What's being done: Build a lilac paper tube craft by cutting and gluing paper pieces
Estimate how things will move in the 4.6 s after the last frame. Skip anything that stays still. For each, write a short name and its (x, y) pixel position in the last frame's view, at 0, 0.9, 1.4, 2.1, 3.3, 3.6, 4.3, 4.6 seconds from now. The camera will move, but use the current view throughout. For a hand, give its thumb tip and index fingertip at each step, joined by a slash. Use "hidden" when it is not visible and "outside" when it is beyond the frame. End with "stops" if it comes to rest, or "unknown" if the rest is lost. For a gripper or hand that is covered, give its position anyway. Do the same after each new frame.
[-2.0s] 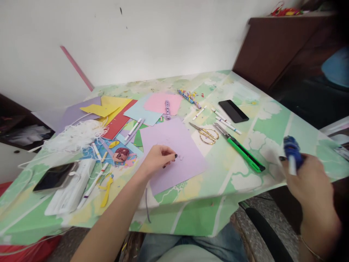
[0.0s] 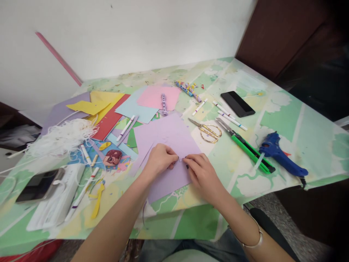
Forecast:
small folded lilac paper strip: (181, 159) (180, 159) (180, 160) (179, 158) (186, 159) (186, 159) (188, 169) (187, 171)
left hand: (176, 158)/(177, 161) (176, 159)/(177, 162) (175, 159)/(177, 162) (177, 156)/(174, 153) (178, 156)/(177, 153) (179, 155)/(180, 154) (187, 165)/(181, 157) (185, 169)/(179, 156)
right hand: (190, 166)/(181, 161) (191, 169)/(180, 161) (190, 168)/(180, 161) (190, 168)/(180, 161) (197, 164)/(188, 159) (197, 163)/(190, 158) (194, 165)/(193, 171) (193, 167)/(192, 172)

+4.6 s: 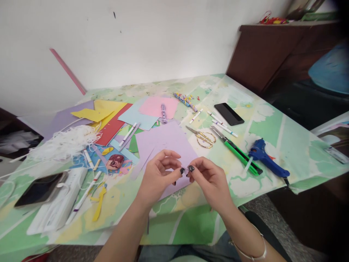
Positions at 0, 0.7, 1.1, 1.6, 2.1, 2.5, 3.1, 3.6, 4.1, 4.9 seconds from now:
small folded lilac paper strip: (186, 171) (187, 171) (188, 172) (186, 172) (185, 172) (184, 174) (182, 177) (180, 175) (174, 171) (143, 152)
left hand: (184, 169)/(179, 158) (186, 168)/(173, 161) (189, 178)/(183, 173) (187, 178)/(182, 173) (185, 178)/(182, 173) (185, 181)/(182, 177) (177, 178)/(181, 178) (177, 178)/(179, 177) (170, 174)/(172, 174) (141, 153)/(142, 157)
right hand: (191, 167)/(190, 172) (191, 175)/(189, 171) (195, 176)/(193, 172) (193, 177)/(191, 174) (192, 177)/(190, 174) (191, 179)/(187, 177) (191, 181)/(184, 179) (189, 181)/(183, 178) (184, 179)/(178, 173) (164, 117)/(168, 116)

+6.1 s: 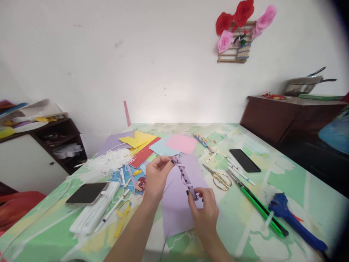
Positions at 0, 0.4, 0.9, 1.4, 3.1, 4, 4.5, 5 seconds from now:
blue hot glue gun: (286, 213) (286, 213) (286, 213) (286, 213) hidden (227, 209) stops
dotted lilac paper tube: (185, 178) (185, 179) (184, 179) (189, 180) (198, 187) stops
small folded lilac paper strip: (174, 160) (176, 161) (176, 160) (183, 165) (191, 183) stops
left hand: (174, 161)/(172, 162) (176, 163)/(174, 163) (176, 164)/(174, 165) (181, 170)/(182, 170) (187, 183)/(194, 184) stops

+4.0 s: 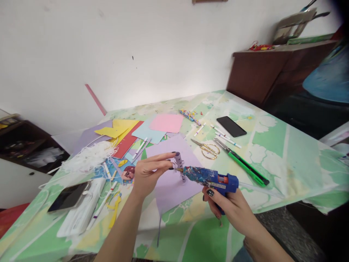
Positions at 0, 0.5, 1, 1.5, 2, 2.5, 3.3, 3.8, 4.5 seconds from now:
blue hot glue gun: (213, 180) (212, 181) (211, 179) (211, 180) (269, 182) (280, 175) (292, 167) stops
dotted lilac paper tube: (181, 167) (181, 166) (180, 166) (180, 167) (180, 166) (178, 165) (187, 149) (187, 152) (187, 153)
small folded lilac paper strip: (174, 166) (174, 166) (174, 165) (173, 165) (173, 163) (171, 153) (178, 136) (179, 139) (184, 140)
left hand: (168, 166)/(175, 165) (168, 166)/(175, 165) (168, 165)/(175, 165) (168, 165)/(175, 164) (168, 163)/(173, 164) (170, 156)/(169, 157) (176, 138)/(178, 138) (179, 142)/(180, 142) (183, 143)/(184, 143)
right hand: (208, 187)/(206, 199) (206, 189)/(207, 202) (206, 188)/(209, 201) (205, 189)/(208, 202) (237, 190)/(232, 183) unknown

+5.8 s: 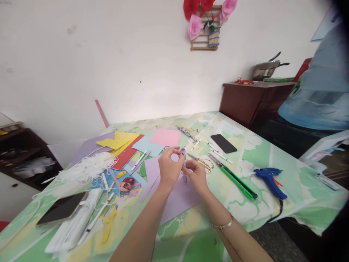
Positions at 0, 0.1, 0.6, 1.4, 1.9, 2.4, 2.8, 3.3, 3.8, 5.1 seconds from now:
left hand: (180, 155)/(182, 156) (180, 155)/(182, 156) (179, 155)/(181, 156) (178, 156)/(181, 155) (178, 157)/(180, 155) (177, 156)/(179, 154) (178, 156)/(179, 154) (177, 157)/(179, 156) (177, 157)/(178, 157) (179, 159)/(171, 152)

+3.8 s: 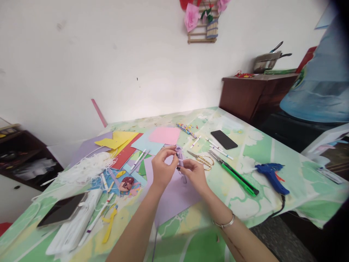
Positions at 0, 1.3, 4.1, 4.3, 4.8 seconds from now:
blue hot glue gun: (270, 173) (270, 173) hidden (210, 191) (201, 191)
dotted lilac paper tube: (182, 165) (181, 166) (172, 170) stops
small folded lilac paper strip: (177, 152) (176, 155) (168, 163) stops
left hand: (175, 156)/(177, 155) (177, 158)/(169, 150) (168, 165)/(171, 158) stops

